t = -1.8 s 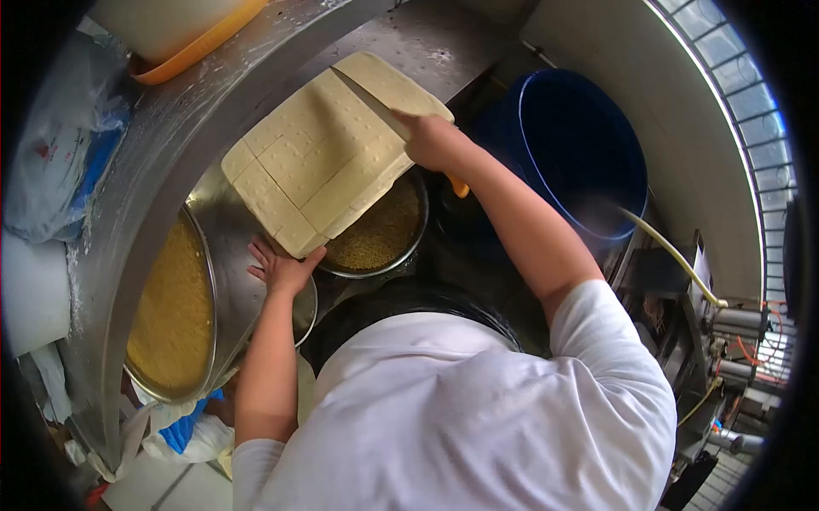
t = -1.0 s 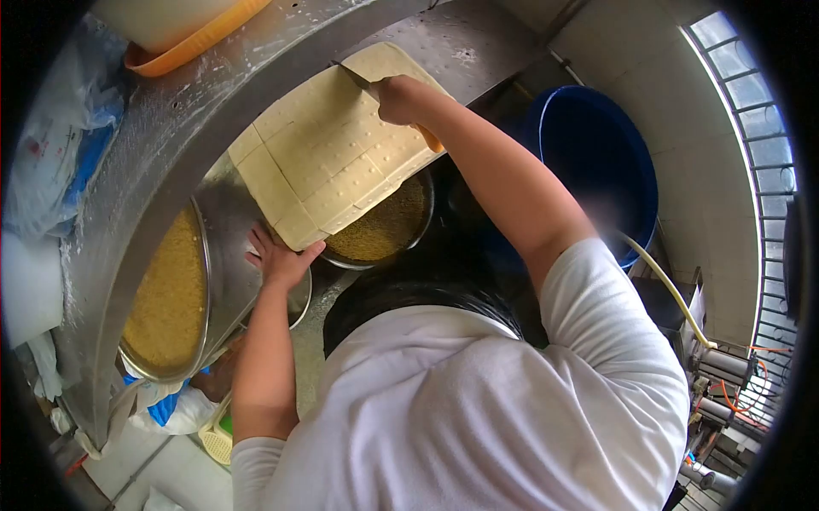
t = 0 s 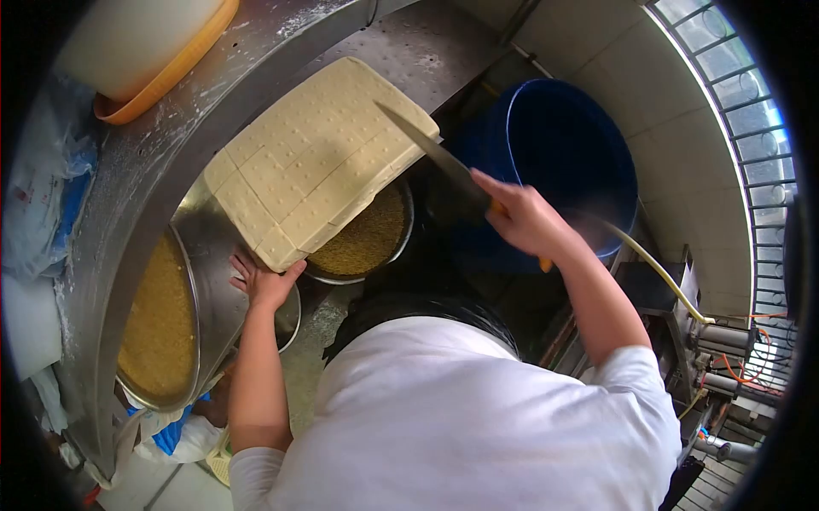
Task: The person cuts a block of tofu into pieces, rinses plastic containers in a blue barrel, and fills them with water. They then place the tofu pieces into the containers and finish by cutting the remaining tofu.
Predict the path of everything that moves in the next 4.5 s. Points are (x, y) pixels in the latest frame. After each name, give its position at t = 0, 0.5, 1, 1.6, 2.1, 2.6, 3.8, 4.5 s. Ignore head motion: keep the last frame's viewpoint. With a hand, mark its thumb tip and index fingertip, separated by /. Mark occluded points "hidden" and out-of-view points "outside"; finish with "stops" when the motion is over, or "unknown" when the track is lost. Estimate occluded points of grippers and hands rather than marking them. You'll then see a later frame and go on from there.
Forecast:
large knife with orange handle: (461, 176) (367, 86) (382, 95) (465, 171) (547, 297) (552, 383) hidden hidden
large tofu slab on a board: (320, 161) (320, 161) (320, 161) (320, 161) (320, 161) (320, 161) (330, 159) (281, 194)
right hand: (497, 213)/(476, 172) (375, 90)/(351, 72) (401, 102)/(367, 85) (488, 182)/(452, 151) (551, 355)/(560, 330) (541, 399)/(553, 396) (374, 72)/(369, 66) (398, 131)/(396, 125)

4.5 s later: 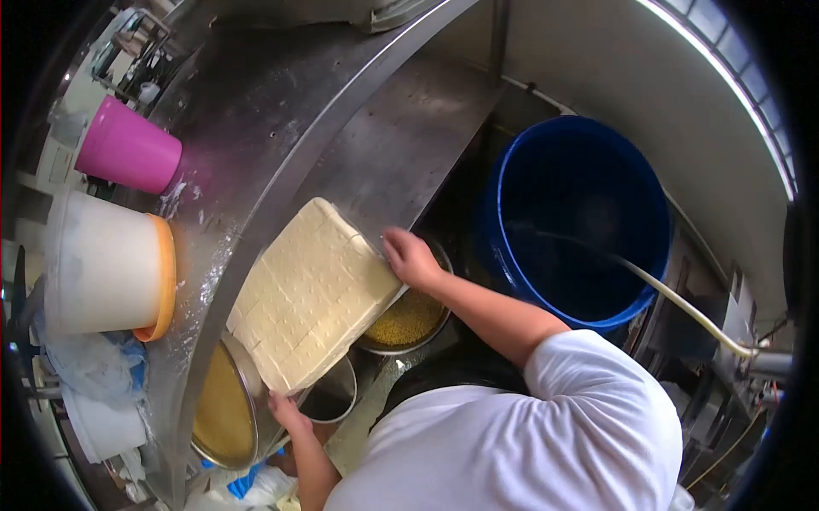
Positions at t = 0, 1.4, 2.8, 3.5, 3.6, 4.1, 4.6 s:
left hand: (268, 388)/(272, 385) outside outside outside outside unknown
right hand: (387, 244)/(386, 236) outside outside unknown

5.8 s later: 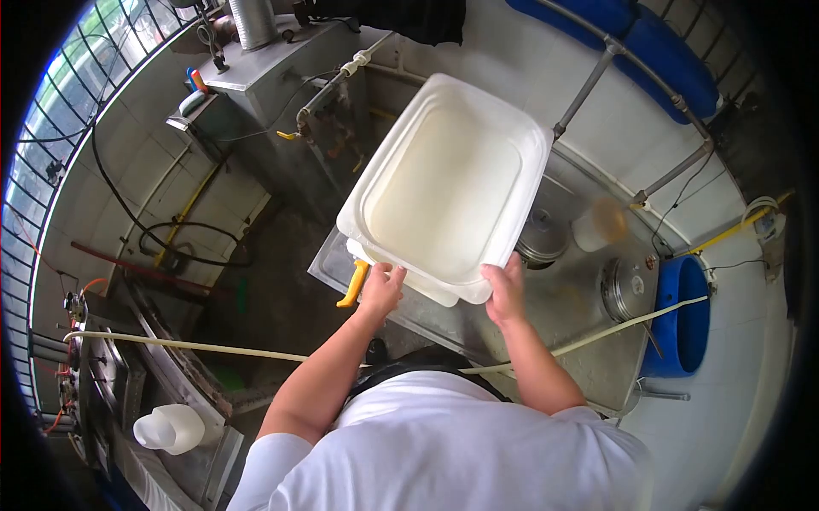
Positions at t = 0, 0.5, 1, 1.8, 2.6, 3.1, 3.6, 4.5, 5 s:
second knife with yellow-orange handle: (356, 281) (332, 271) stops
white plastic container: (448, 183) (406, 122) (179, 455) outside hidden hidden hidden hidden hidden
white plastic container: (442, 289) (427, 273) (196, 384) outside outside outside (111, 488) (101, 454) (128, 474)
left hand: (404, 265)/(393, 269) (385, 316)/(371, 308) (343, 481)/(295, 473) outside unknown
right hand: (486, 264)/(489, 246) (504, 250)/(512, 196) (290, 451)/(262, 436) outside unknown

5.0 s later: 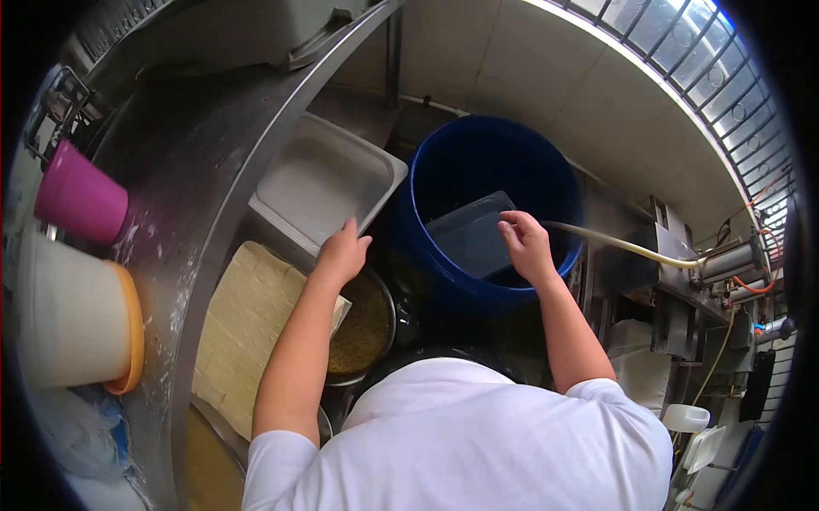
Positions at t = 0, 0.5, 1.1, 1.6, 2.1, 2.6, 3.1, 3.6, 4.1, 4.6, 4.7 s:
white plastic container: (324, 183) (316, 198) (344, 197) (339, 204) (334, 211) (311, 203) (312, 211) (300, 211) (297, 229) (291, 243) (290, 244)
white plastic jug scoop: (685, 418) (685, 418) (685, 418) (673, 422) (664, 425) (690, 389) (574, 247) (466, 151) (456, 185) (436, 228) (433, 234)
left hand: (367, 232)/(357, 220) (364, 250)/(358, 253) (374, 257)/(360, 255) unknown
right hand: (503, 219)/(504, 212) (555, 224)/(552, 221) (668, 395)/(667, 398) unknown

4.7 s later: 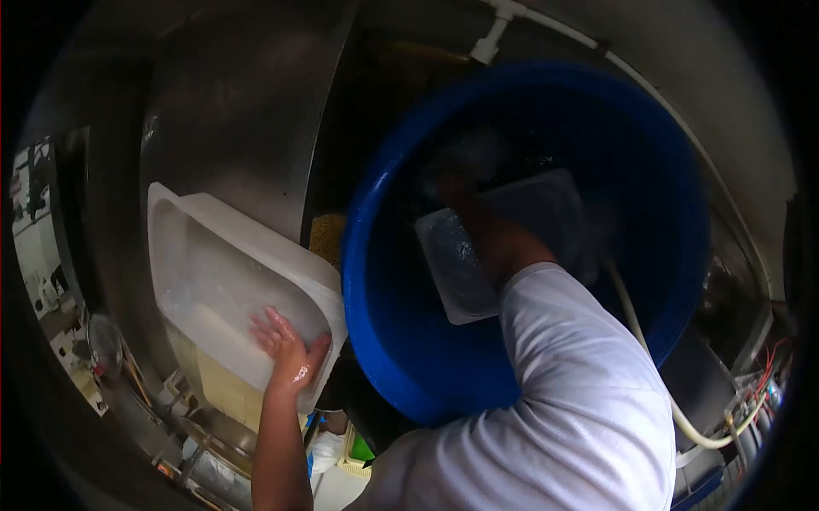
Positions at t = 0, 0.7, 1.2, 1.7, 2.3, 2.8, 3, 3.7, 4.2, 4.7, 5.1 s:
large tofu slab on a board: (230, 390) (230, 390) (230, 390) (230, 390) (230, 390) (230, 390) (230, 390) (230, 390) (230, 390) (266, 404) (264, 400)
white plastic container: (243, 291) (251, 286) (244, 289) (234, 320) (243, 286) (248, 315) (260, 314) stops
white plastic jug scoop: (463, 162) (459, 197) (425, 430) outside outside outside outside hidden hidden hidden hidden
left hand: (323, 337)/(266, 305) (328, 329)/(263, 302) (313, 340)/(270, 316) (291, 357)/(303, 347) (298, 324)/(299, 308) (282, 357)/(274, 335) (283, 437)/(279, 419) (335, 461)/(340, 456) (300, 460)/(300, 454) (270, 444)/(279, 436) (266, 442)/(280, 432)
right hand: (437, 179)/(441, 166) (458, 186)/(467, 175) (493, 322)/(507, 294) outside (268, 479)/(253, 461) (223, 472)/(183, 458) (256, 505)/outside (171, 432)/(163, 422) (164, 393)/(155, 380) (203, 411)/(191, 398) (296, 429)/(274, 419)

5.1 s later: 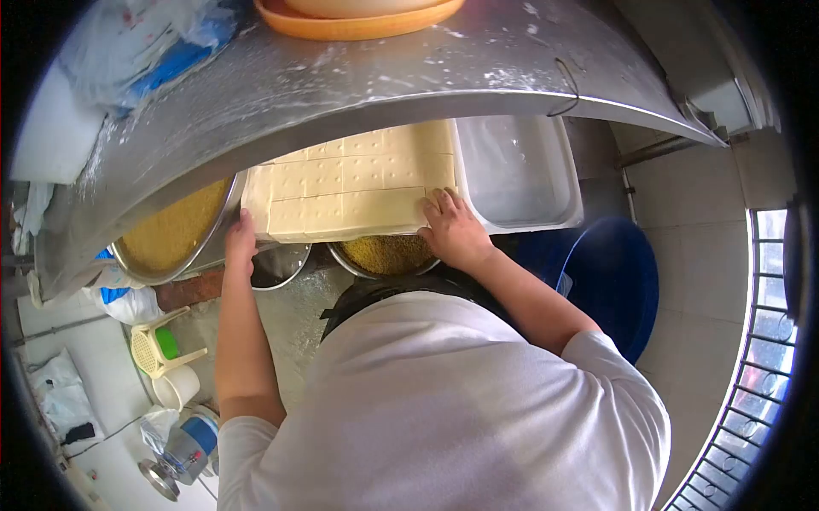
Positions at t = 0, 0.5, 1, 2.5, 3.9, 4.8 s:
large tofu slab on a board: (351, 181) (361, 182) (362, 183) (370, 176) stops
small tofu piece: hidden hidden hidden (503, 178) hidden (488, 193)
small tofu piece: hidden hidden hidden (300, 223) (288, 235) (486, 157)
left hand: (245, 205)/(251, 221) (259, 211)/(263, 225) (275, 203)/(265, 211) (288, 218)/(267, 219) (283, 231)/(284, 221) (308, 209)/(298, 215)
right hand: (422, 228)/(423, 199) (455, 198)/(471, 161) (472, 206)/(479, 179) (506, 165)/(511, 153) (480, 167)/(492, 148) (488, 142)/(488, 132)

